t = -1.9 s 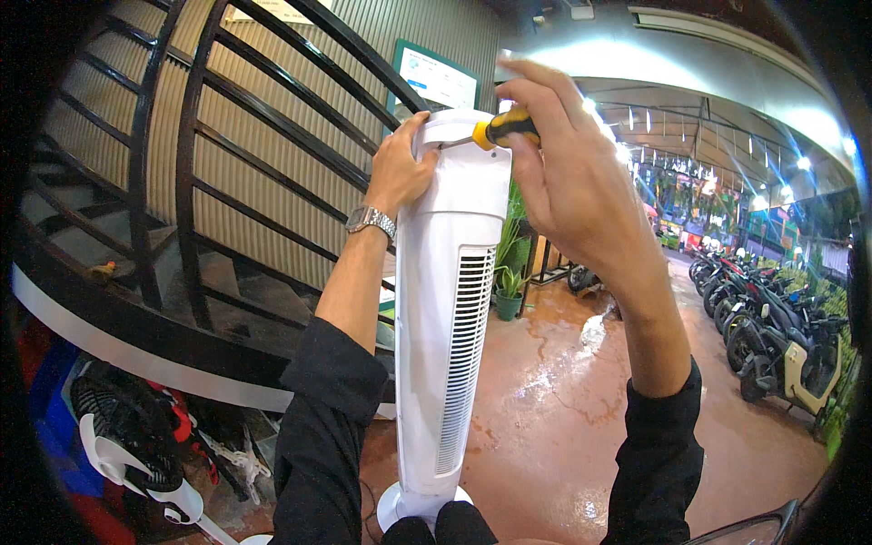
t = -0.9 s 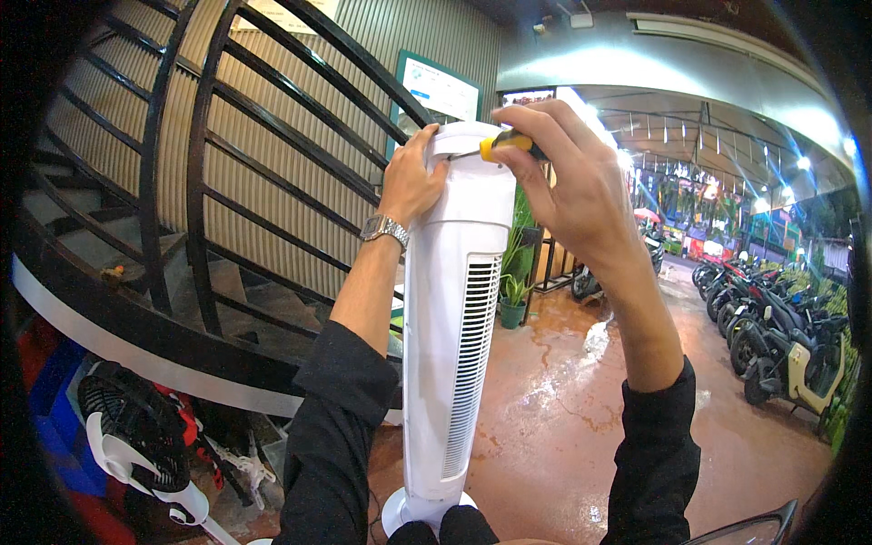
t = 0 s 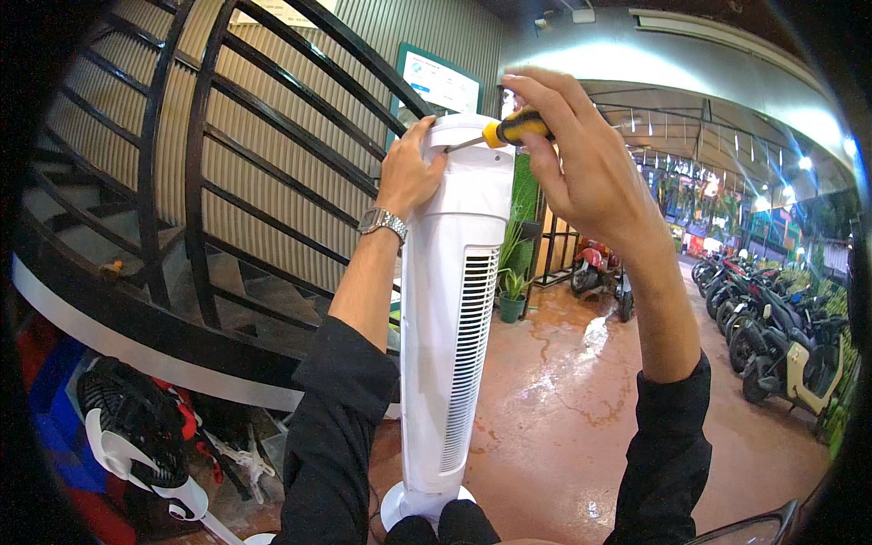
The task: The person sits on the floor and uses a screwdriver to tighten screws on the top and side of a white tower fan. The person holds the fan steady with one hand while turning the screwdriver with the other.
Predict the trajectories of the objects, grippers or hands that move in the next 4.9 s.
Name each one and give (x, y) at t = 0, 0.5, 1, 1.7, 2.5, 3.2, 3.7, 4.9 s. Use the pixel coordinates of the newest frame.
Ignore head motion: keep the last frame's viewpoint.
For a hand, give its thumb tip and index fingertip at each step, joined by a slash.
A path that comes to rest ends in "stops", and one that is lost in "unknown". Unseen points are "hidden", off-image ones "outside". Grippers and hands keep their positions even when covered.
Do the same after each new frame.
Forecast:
right hand: (516, 132)/(513, 78) (535, 122)/(534, 78) (527, 126)/(520, 78) (527, 137)/(515, 88) (499, 151)/(513, 107) (516, 156)/(528, 118) (506, 131)/(519, 93) (508, 132)/(514, 112)

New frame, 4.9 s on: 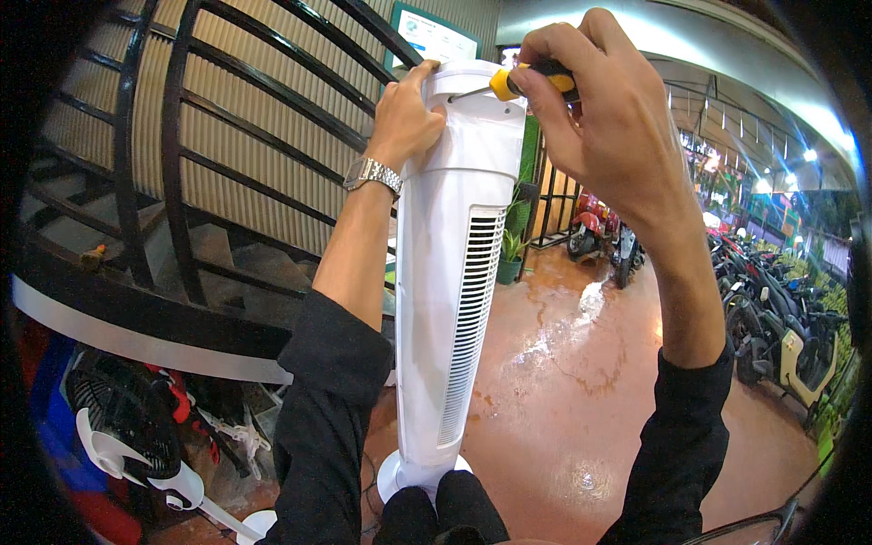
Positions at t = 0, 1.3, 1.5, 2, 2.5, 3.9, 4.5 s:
yellow and black screwdriver: (504, 86) (606, 403) (608, 416) (545, 472) (502, 504) (490, 511) (508, 423)
left hand: (438, 106)/(434, 62) (375, 317)/(354, 275) (347, 534)/(337, 528) (365, 541)/(363, 543) (366, 519)/(368, 522) (378, 496)/(362, 477) (408, 336)/(413, 329)
right hand: (526, 74)/(534, 52) (696, 291)/(712, 266) (614, 417)/(611, 403) (559, 483)/(547, 486) (516, 504)/(510, 503) (515, 514)/(505, 504) (521, 461)/(542, 457)

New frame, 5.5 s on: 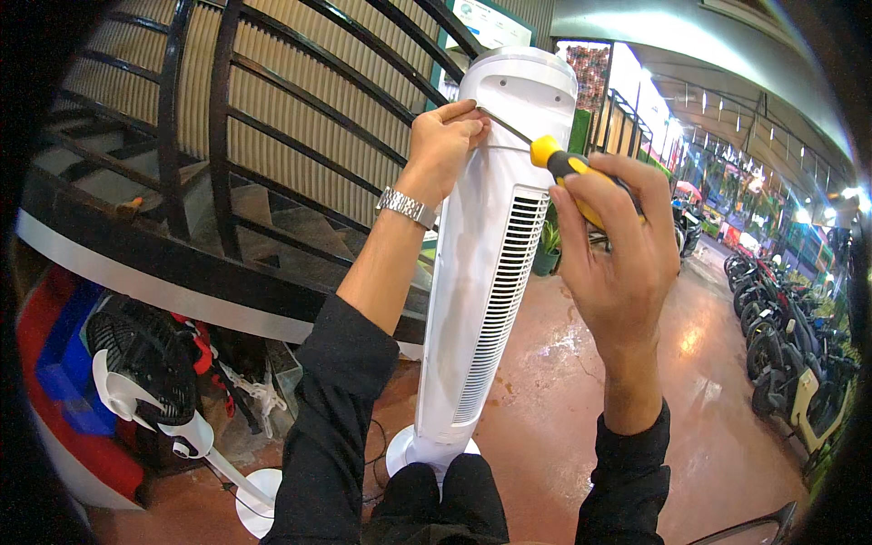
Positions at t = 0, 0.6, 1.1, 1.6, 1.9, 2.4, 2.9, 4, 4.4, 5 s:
yellow and black screwdriver: (545, 151) (486, 107) (495, 127) (482, 109) (477, 109) (475, 102) (482, 105) (488, 115) (490, 104) (485, 104)
small metal screw: (478, 109) (468, 110) (470, 114) (469, 112) (451, 112) (459, 110) (460, 111) (461, 119) hidden hidden
left hand: (481, 117)/(475, 104) (475, 126)/(466, 112) (477, 121)/(471, 111) (452, 121)/(455, 98) (444, 115)/(442, 104) (456, 119)/(467, 128) (455, 124)/(464, 130) (448, 133)/(459, 134) (447, 130)/(456, 133) (442, 130)/(450, 132)
right hand: (560, 193)/(575, 178) (503, 109)/(502, 93) (523, 164)/(514, 143) (501, 122)/(481, 98) (504, 124)/(488, 103) (492, 109)/(484, 86) (503, 110)/(488, 91) (480, 134)/(477, 93) (478, 112)/(479, 84) (467, 93)/(452, 45)

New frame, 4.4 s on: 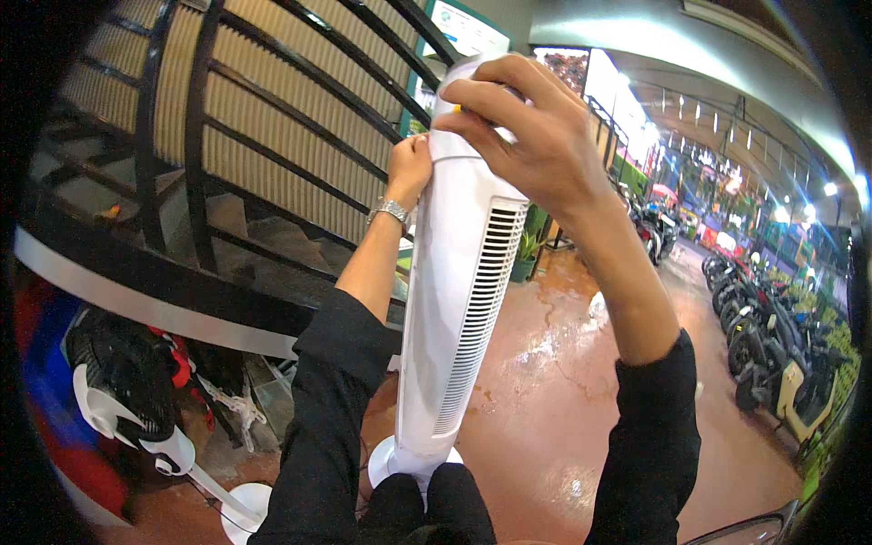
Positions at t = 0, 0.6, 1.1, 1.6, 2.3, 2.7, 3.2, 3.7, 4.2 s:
right hand: (445, 117)/(447, 87) (434, 98)/(421, 48) (445, 120)/(431, 55) (441, 112)/(442, 61) (457, 96)/(453, 36) (434, 113)/(428, 62) (445, 67)/(445, 10) (459, 101)/(447, 55) (461, 93)/(466, 65)

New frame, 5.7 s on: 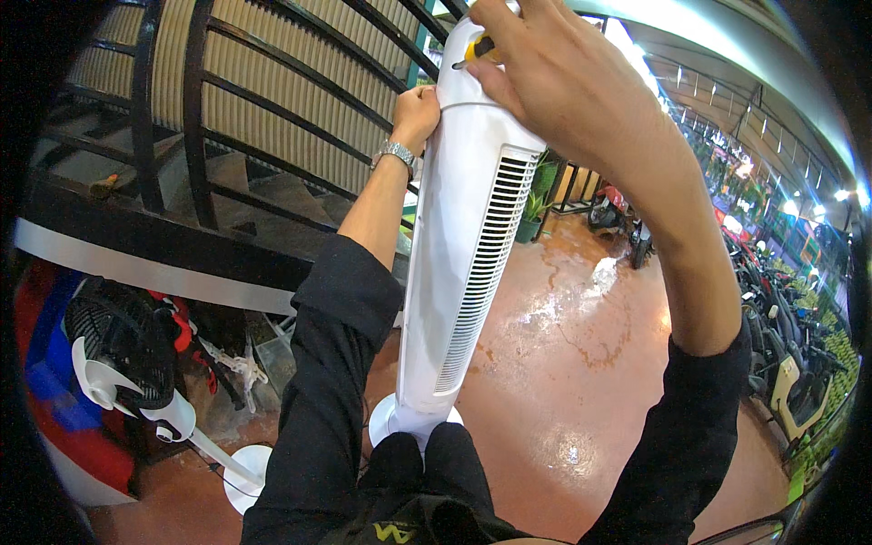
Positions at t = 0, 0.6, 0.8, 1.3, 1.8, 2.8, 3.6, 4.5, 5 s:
left hand: (433, 88)/(442, 91) (434, 87)/(442, 91) (435, 89)/(442, 93) (436, 88)/(443, 92) (435, 89)/(441, 93) (434, 88)/(442, 92) (436, 76)/(439, 87) (446, 67)/(443, 84) (447, 68)/(444, 86)
right hand: (489, 43)/(500, 21) (485, 42)/(497, 25) (477, 55)/(500, 27) (499, 60)/(496, 32) (486, 46)/(488, 19) (488, 45)/(487, 16) (492, 43)/(489, 18) (484, 49)/(481, 27) (492, 60)/(495, 36)

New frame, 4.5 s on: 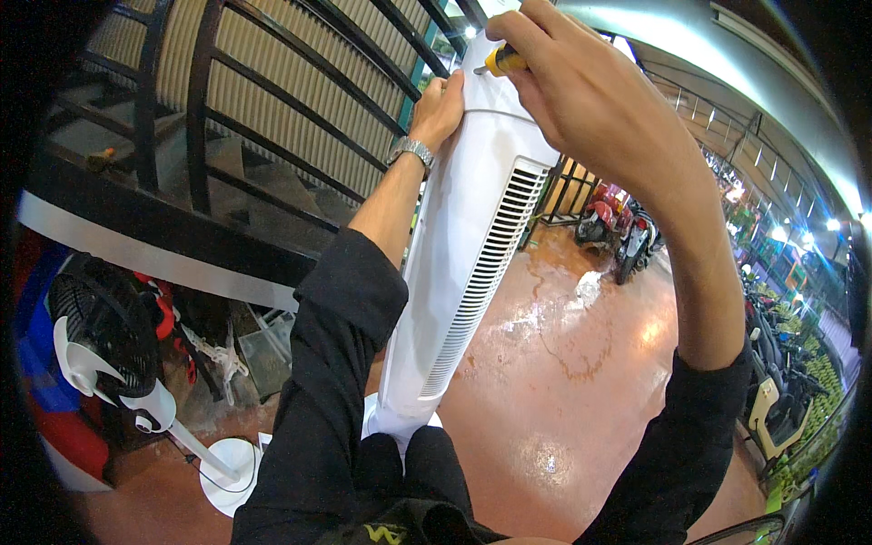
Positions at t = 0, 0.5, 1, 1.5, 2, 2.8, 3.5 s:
yellow and black screwdriver: (497, 61) (503, 59) (517, 58) (508, 59) stops
right hand: (516, 58)/(513, 37) (520, 70)/(523, 46) (519, 64)/(543, 52) (515, 69)/(528, 35) (522, 60)/(530, 36) (506, 69)/(502, 47) (522, 63)/(517, 41)

